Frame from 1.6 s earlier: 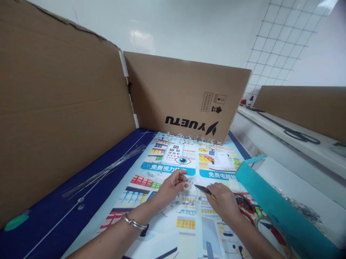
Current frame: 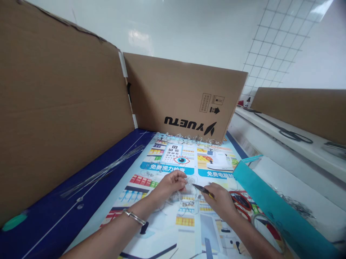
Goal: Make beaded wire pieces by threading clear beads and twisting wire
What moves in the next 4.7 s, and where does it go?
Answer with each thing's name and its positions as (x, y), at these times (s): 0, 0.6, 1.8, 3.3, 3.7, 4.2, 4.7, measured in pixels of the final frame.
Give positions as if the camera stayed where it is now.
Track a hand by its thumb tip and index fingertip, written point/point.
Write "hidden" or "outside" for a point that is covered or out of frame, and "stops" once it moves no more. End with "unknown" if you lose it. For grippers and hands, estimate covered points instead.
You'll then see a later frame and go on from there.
black and yellow needle-nose pliers: (206, 191) (206, 194) (197, 199) (218, 203) (210, 190) (208, 195) (207, 198)
wire piece with clear beads: (186, 193) (187, 195) (171, 188) (179, 188) (186, 199) stops
left hand: (187, 183)/(187, 177) (188, 185)/(188, 179) (169, 163)/(170, 166) (176, 172)/(178, 175) (187, 179)/(187, 181) (186, 184)/(188, 185) (191, 183)/(196, 183)
right hand: (205, 192)/(206, 195) (205, 195)/(207, 200) (198, 200)/(201, 201) (216, 205)/(220, 212) (207, 192)/(213, 201) (205, 197)/(210, 204) (207, 202)/(215, 208)

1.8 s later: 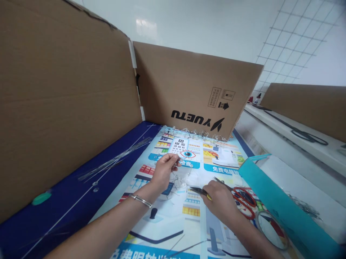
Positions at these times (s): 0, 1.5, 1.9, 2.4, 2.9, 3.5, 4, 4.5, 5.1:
black and yellow needle-nose pliers: (203, 192) (224, 198) (216, 185) (214, 189) (213, 192) (218, 191) (214, 195) (214, 188) (214, 187)
wire piece with clear beads: (179, 180) (187, 181) (193, 191) (193, 192) (194, 193) (194, 195) stops
left hand: (178, 156)/(178, 159) (184, 165)/(185, 168) (194, 172)/(194, 175) (193, 177)/(194, 178) (199, 177)/(203, 177) (200, 182)/(201, 185) (200, 181)/(202, 184) (194, 180)/(194, 180) (193, 178)/(192, 182)
right hand: (205, 193)/(206, 195) (222, 199)/(225, 206) (214, 187)/(219, 195) (212, 191)/(216, 198) (213, 196)/(221, 202) (218, 195)/(218, 198) (213, 197)/(217, 201) (215, 190)/(216, 191) (216, 190)/(216, 189)

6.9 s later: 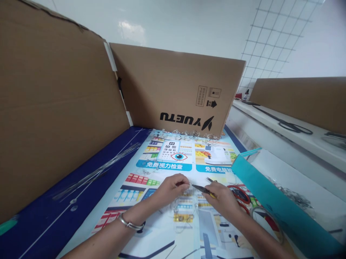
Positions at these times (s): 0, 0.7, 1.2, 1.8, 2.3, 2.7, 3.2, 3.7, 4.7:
black and yellow needle-nose pliers: (206, 191) (207, 188) (207, 189) (203, 198) stops
right hand: (206, 193)/(206, 195) (208, 191)/(208, 191) (210, 192)/(207, 188) (206, 199)/(208, 202) (206, 198)/(207, 199) (205, 198)/(206, 197) (206, 198)/(207, 196) (206, 197)/(207, 196) (206, 199)/(208, 199)

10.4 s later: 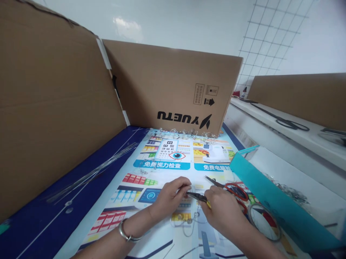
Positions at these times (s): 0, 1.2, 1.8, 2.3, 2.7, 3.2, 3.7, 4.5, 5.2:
black and yellow needle-nose pliers: (202, 198) (200, 199) (201, 199) (200, 200) (199, 200) (200, 200) (200, 200) (205, 190) (205, 190)
wire piece with clear beads: (188, 214) (186, 215) (186, 215) (186, 216) (186, 216) (186, 216) (186, 216) (185, 199) (189, 211)
left hand: (189, 187)/(191, 188) (188, 187)/(189, 188) (188, 188)/(189, 188) (189, 188)/(188, 188) (189, 188)/(189, 189) (188, 189)/(189, 190) (188, 188)/(191, 190) (182, 177)/(185, 175) (186, 184)/(187, 185)
right hand: (204, 200)/(207, 202) (203, 201)/(206, 203) (202, 202)/(206, 203) (202, 202)/(206, 203) (201, 204)/(207, 205) (201, 203)/(206, 205) (201, 203)/(206, 204) (203, 191)/(207, 199) (203, 190)/(203, 196)

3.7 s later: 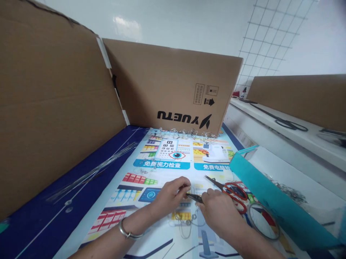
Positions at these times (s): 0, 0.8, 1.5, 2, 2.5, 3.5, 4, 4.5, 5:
black and yellow needle-nose pliers: (200, 199) (205, 189) (205, 189) (203, 190) (206, 186) (204, 185) (200, 189) (204, 185) (203, 187)
wire piece with clear beads: (186, 215) (185, 198) (188, 210) (188, 210) (189, 204) (190, 201) (186, 205) (188, 203) (186, 201)
left hand: (188, 188)/(190, 189) (182, 177)/(184, 175) (186, 183)/(187, 185) (185, 183)/(187, 185) (183, 185)/(187, 186) (185, 186)/(188, 189) (185, 188)/(189, 189) (182, 183)/(186, 185) (182, 180)/(182, 182)
right hand: (201, 202)/(205, 203) (202, 191)/(207, 198) (203, 189)/(202, 195) (201, 191)/(202, 197) (202, 186)/(205, 193) (202, 189)/(200, 188) (198, 192)/(195, 190) (200, 191)/(202, 191) (194, 201)/(200, 195)

